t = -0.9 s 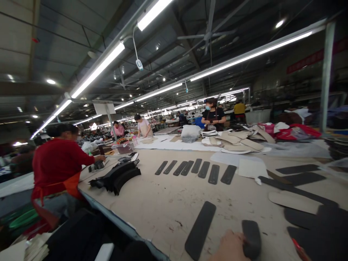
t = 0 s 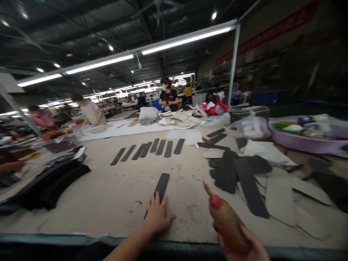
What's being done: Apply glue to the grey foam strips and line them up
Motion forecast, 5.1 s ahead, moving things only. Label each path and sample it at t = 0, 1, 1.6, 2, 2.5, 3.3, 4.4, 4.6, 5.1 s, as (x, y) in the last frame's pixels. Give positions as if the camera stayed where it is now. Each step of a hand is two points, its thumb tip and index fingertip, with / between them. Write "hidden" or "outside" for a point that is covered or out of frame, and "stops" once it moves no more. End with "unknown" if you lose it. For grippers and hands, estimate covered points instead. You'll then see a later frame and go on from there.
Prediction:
glue squeeze bottle with red nozzle: (227, 223) (212, 216) (185, 218) (182, 217) (203, 211) (207, 216) (188, 232) (192, 230) (192, 227)
grey foam strip: (159, 192) (184, 198) (183, 199) (183, 199) (183, 201) (184, 202) (191, 217) (190, 211) (187, 205)
left hand: (174, 217)/(166, 196) (167, 204)/(171, 201) (163, 218)/(168, 220) (163, 217)/(167, 220) (163, 215)/(167, 220) (160, 213)/(163, 219) (164, 218)/(165, 223) (162, 215)/(164, 220) (162, 213)/(164, 218)
right hand: (237, 227)/(228, 214) (216, 218)/(220, 211) (190, 228)/(190, 214) (187, 227)/(186, 213) (206, 219)/(206, 207) (208, 220)/(213, 211) (191, 240)/(194, 226) (195, 238)/(196, 224) (198, 238)/(197, 223)

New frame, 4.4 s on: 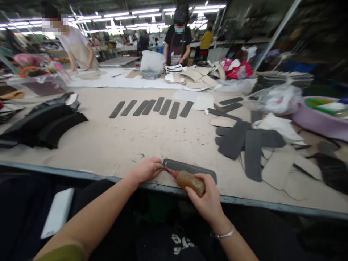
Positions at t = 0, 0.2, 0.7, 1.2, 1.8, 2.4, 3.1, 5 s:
glue squeeze bottle with red nozzle: (189, 182) (193, 181) (194, 179) (229, 182) (202, 177) (232, 175) (233, 178) hidden
grey foam strip: (190, 170) (189, 166) (186, 161) (186, 161) (184, 160) (184, 160) (184, 160) (199, 108)
left hand: (164, 168)/(164, 172) (164, 166)/(164, 170) (164, 165)/(165, 169) (165, 164)/(165, 167) (163, 162)/(164, 167) (164, 162)/(165, 167) (162, 162)/(164, 168) (222, 131)/(217, 131)
right hand: (191, 187)/(195, 178) (195, 186)/(198, 177) (197, 186)/(200, 176) (230, 186)/(236, 179) (206, 183)/(209, 174) (234, 180)/(242, 175) (233, 182)/(241, 177) unknown

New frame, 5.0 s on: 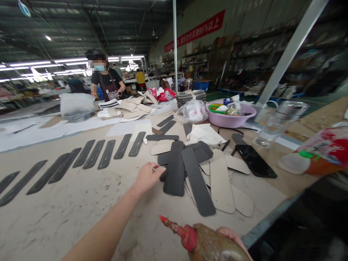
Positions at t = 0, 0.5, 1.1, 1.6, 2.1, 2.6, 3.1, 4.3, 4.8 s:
grey foam strip: (175, 167) (174, 159) (124, 260) outside outside outside outside outside outside
left hand: (162, 168)/(159, 168) (170, 178)/(169, 179) outside outside outside outside outside outside outside

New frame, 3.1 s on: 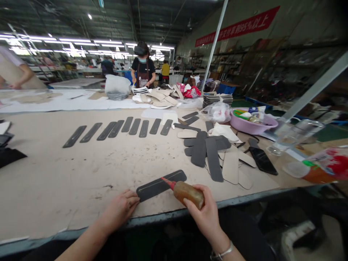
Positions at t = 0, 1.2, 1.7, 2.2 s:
grey foam strip: (161, 185) (161, 184) (154, 188) (161, 185)
left hand: (137, 201)/(141, 204) (137, 199)/(139, 204) (139, 212)/(137, 214) (137, 208)/(135, 215)
right hand: (189, 198)/(193, 189) (196, 201)/(199, 192) unknown

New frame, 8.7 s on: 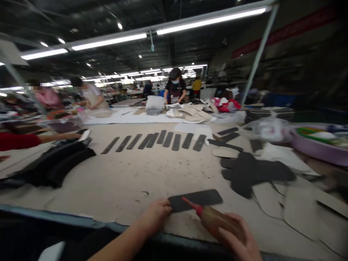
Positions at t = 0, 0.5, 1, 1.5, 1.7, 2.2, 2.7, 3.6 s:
glue squeeze bottle with red nozzle: hidden (200, 218) (214, 212) (240, 209) (232, 214) (201, 220) (230, 223) (237, 213)
left hand: (172, 215)/(172, 221) (171, 211)/(175, 215) (174, 207)/(175, 213) stops

